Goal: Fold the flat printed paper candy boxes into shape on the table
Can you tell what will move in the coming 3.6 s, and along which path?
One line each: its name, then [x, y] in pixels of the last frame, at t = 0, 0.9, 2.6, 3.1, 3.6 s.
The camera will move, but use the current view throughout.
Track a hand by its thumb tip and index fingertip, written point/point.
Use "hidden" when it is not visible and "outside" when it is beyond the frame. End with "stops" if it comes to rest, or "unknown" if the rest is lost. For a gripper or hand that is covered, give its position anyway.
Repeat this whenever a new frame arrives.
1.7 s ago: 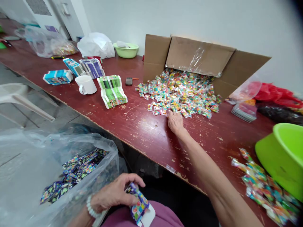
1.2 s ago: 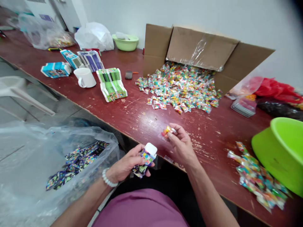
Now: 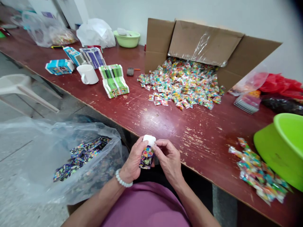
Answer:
purple printed candy box: [147, 154] [144, 160] [113, 137] hidden hidden
left hand: [150, 141]/[153, 139] [143, 142]/[156, 143] [113, 129]/[114, 124] [100, 139]/[97, 130] [149, 145]/[156, 146]
right hand: [154, 147]/[155, 146] [151, 153]/[149, 147] [118, 146]/[116, 124] [158, 140]/[162, 126] unknown

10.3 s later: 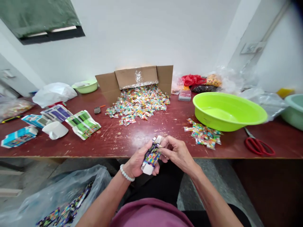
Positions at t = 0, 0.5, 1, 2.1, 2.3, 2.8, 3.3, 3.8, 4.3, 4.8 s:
purple printed candy box: [152, 156] [159, 143] [148, 153] [147, 148] [147, 153] [140, 155] [139, 152] [138, 153] [137, 174] [137, 158]
purple printed candy box: [146, 138] [140, 138] stops
small wrapped candy: hidden hidden hidden hidden hidden hidden hidden hidden [142, 117] [146, 129]
left hand: [152, 141]/[164, 151] [142, 132]/[140, 132] [155, 156]/[158, 156] [147, 147]/[145, 139] [146, 147]/[146, 144] [139, 142]/[146, 144] [137, 138]/[148, 143] [138, 139]/[143, 140] [140, 180]/[144, 167] [138, 156]/[139, 155]
right hand: [158, 149]/[162, 149] [163, 136]/[167, 137] [153, 149]/[155, 151] [150, 142]/[149, 139] [149, 143]/[150, 146] [143, 142]/[143, 144] [140, 138]/[142, 141] [139, 141]/[139, 144] [143, 120]/[142, 119] [145, 127]/[145, 126]

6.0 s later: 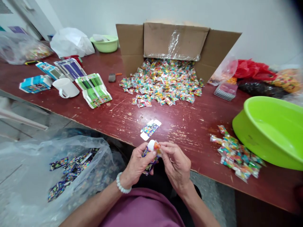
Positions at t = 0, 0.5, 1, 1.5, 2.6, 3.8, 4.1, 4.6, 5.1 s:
purple printed candy box: [150, 159] [151, 153] [147, 160] [147, 158] [146, 161] hidden hidden hidden hidden
large clear plastic bag of boxes: [64, 173] [64, 173] [64, 173] [64, 173] [64, 173] [64, 173] [66, 177] [68, 184] [52, 184]
left hand: [158, 151]/[157, 150] [162, 157]/[160, 152] [147, 143]/[155, 155] [149, 145]/[154, 145] [150, 142]/[158, 143] [43, 169]/[16, 172] unknown
right hand: [163, 151]/[159, 149] [161, 149]/[159, 150] [153, 154]/[150, 157] [154, 149]/[158, 147] [151, 152]/[151, 153] [156, 144]/[157, 139] [155, 145]/[156, 139] [154, 146]/[155, 142] [158, 138]/[158, 134]

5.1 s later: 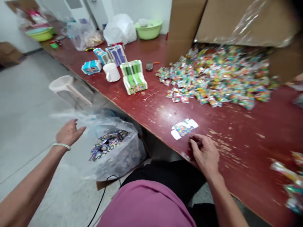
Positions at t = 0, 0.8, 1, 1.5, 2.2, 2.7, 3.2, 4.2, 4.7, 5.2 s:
purple printed candy box: [184, 128] [191, 137] [190, 141] [193, 140] [195, 153] [198, 158] [197, 158] [200, 147] [197, 160] [190, 156]
left hand: [99, 123]/[93, 119] [191, 138]/[185, 134] [191, 143]/[185, 139] [198, 145]/[186, 139] [208, 173]/[206, 165] [212, 180]/[210, 170] [211, 185]/[206, 171] [205, 151]/[203, 135] [208, 151]/[198, 136] [196, 136]/[204, 151]
right hand: [195, 140]/[195, 135] [202, 136]/[202, 130] [195, 139]/[197, 136] [199, 139]/[203, 133] [208, 150]/[208, 148] [214, 157]/[215, 159] [210, 168]/[214, 166] [216, 145]/[213, 141] [213, 148]/[211, 147] [203, 147]/[201, 148]

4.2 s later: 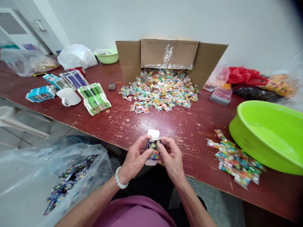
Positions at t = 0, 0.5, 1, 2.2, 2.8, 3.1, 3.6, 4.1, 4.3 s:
purple printed candy box: [153, 149] [152, 161] [148, 160] [128, 140] [141, 140] [150, 155] [143, 149] [138, 148] [138, 150]
small wrapped candy: hidden hidden hidden [146, 114] [153, 134] [153, 139] hidden hidden hidden
left hand: [155, 150]/[153, 138] [154, 150]/[149, 140] [147, 141]/[158, 151] [131, 134]/[128, 130] [140, 138]/[135, 136] [154, 154]/[156, 148] [142, 134]/[149, 139] [140, 137]/[142, 139] [138, 136]/[144, 138]
right hand: [160, 143]/[159, 141] [157, 146]/[158, 146] [152, 148]/[152, 149] [147, 115]/[146, 114] [155, 130]/[156, 132] [157, 134]/[156, 136] [150, 138]/[146, 139] [146, 139]/[144, 141] [144, 141]/[143, 144]

